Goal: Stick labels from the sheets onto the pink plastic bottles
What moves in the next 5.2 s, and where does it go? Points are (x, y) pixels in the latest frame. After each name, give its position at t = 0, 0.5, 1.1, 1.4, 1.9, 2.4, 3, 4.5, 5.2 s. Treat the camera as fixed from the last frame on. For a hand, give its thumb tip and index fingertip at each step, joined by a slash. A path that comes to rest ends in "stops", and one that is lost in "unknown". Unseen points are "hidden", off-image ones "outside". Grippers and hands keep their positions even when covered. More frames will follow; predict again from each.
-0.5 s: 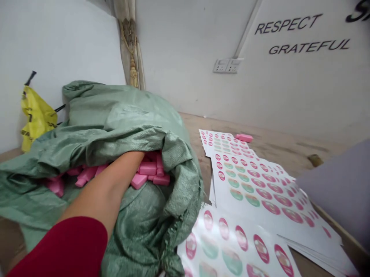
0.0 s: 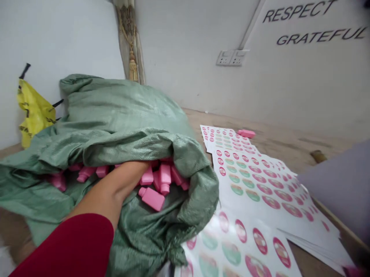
pink plastic bottle: hidden hidden hidden (98, 214) (115, 225) outside outside outside outside

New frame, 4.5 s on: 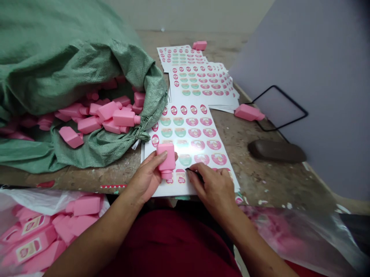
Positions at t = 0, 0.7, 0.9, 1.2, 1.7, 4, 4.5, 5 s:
black pen-like tool: (196, 175) (225, 191) (218, 174) (203, 169) (199, 168) (180, 171) (125, 213) (112, 210)
pink plastic bottle: (166, 159) (165, 158) (172, 165) (178, 173) (178, 174) hidden hidden hidden
pink plastic bottle: (125, 118) (125, 118) (125, 118) (125, 118) (125, 118) (109, 161) (90, 224) outside
pink and cream label: (181, 177) (196, 188) (196, 177) (183, 174) (180, 173) hidden hidden hidden
left hand: (168, 152)/(171, 151) (167, 152)/(168, 148) (172, 155)/(173, 152) (163, 152)/(177, 151) (169, 157)/(176, 154) (106, 171)/(99, 150) (93, 228)/(101, 205) (54, 269)/(65, 243)
right hand: (191, 171)/(190, 172) (200, 192)/(200, 188) (198, 173)/(203, 174) (187, 168)/(196, 163) (185, 167)/(191, 163) (170, 172)/(175, 168) (115, 222)/(119, 218) (105, 217)/(106, 209)

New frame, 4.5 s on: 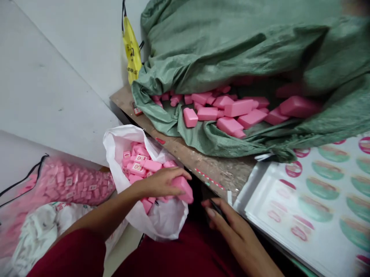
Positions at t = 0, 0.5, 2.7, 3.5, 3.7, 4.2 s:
black pen-like tool: (216, 209) (189, 191) hidden outside outside (369, 257)
pink plastic bottle: (182, 189) (148, 203) (272, 199) (314, 184) (314, 185) (315, 188)
left hand: (185, 194)/(193, 182) (147, 193)/(153, 183) (300, 207)/(279, 184) (347, 181)/(327, 175) (338, 180)/(326, 174) (334, 182)/(334, 178)
right hand: (208, 208)/(202, 206) (183, 191)/(182, 185) outside/(368, 261) (362, 245)/(343, 241) (360, 242)/(342, 238) (357, 239)/(340, 237)

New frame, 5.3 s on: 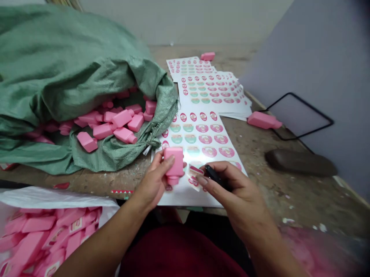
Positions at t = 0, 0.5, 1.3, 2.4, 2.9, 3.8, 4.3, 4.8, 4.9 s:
black pen-like tool: (215, 176) (207, 174) (202, 174) (192, 164) (193, 162) (183, 162) (182, 161) (175, 177) (178, 184)
pink plastic bottle: (173, 165) (183, 178) (182, 179) hidden hidden hidden hidden hidden hidden
pink plastic bottle: (125, 135) (125, 135) (125, 135) (124, 137) (164, 165) (157, 142) stops
pink and cream label: (195, 175) (187, 179) (184, 179) hidden hidden hidden hidden hidden hidden
pink and cream label: hidden hidden hidden (166, 164) (166, 164) (166, 164) (166, 164) (165, 165) (164, 183)
left hand: (175, 154)/(174, 152) (175, 159)/(182, 161) (188, 172)/(182, 165) (125, 140)/(131, 132) (164, 173)/(155, 146) (162, 138)/(159, 133) stops
right hand: (197, 177)/(201, 175) (191, 172)/(200, 165) (192, 170)/(195, 162) (190, 167)/(186, 166) (189, 164)/(185, 163) (177, 159)/(177, 160) (177, 158)/(177, 160) (169, 176)/(164, 167) (166, 181)/(162, 174)

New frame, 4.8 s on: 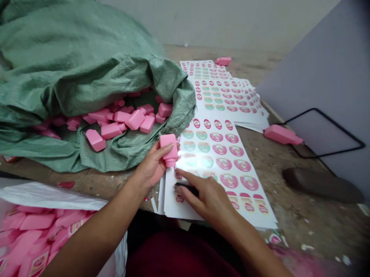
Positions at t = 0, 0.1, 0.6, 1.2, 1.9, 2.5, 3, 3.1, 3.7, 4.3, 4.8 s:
black pen-like tool: (188, 189) (195, 199) (220, 176) (214, 176) (220, 173) (200, 171) (198, 192) (200, 193) (198, 192) (206, 244) (214, 190)
pink plastic bottle: (169, 149) (169, 149) (192, 182) (193, 184) (194, 202) hidden hidden hidden hidden hidden hidden
pink plastic bottle: (95, 140) (95, 140) (95, 140) (95, 140) (95, 140) (96, 143) (134, 153) (159, 162) (174, 165) (172, 163) (183, 188)
pink and cream label: (178, 175) (180, 197) (200, 184) (196, 182) (191, 192) hidden hidden hidden hidden hidden hidden
pink and cream label: (179, 196) (179, 196) (179, 196) (179, 196) (179, 196) (179, 196) (179, 196) (179, 196) (179, 196) (179, 232) (193, 196)
left hand: (175, 144)/(172, 139) (176, 144)/(173, 139) (179, 158)/(190, 158) (193, 170)/(188, 160) (208, 210)/(188, 177) (84, 147)/(96, 143) (138, 158)/(135, 144) (164, 163)/(164, 152) (178, 162)/(177, 154) (177, 160)/(176, 154) (178, 169)/(189, 171)
right hand: (182, 187)/(176, 175) (182, 195)/(176, 185) (203, 174)/(213, 166) (201, 174)/(205, 167) (202, 175)/(207, 166) (198, 172)/(193, 168) (192, 191)/(189, 190) (192, 191)/(191, 190) (192, 187)/(190, 190) (186, 234)/(177, 219) (197, 188)/(206, 181)

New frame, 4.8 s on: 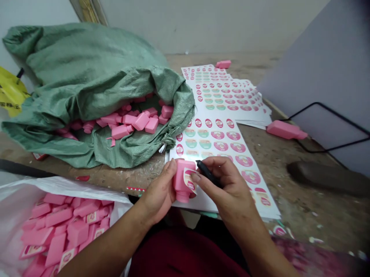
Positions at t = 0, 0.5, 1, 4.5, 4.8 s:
left hand: (177, 159)/(189, 162) (178, 158)/(190, 159) (198, 182)/(191, 168) unknown

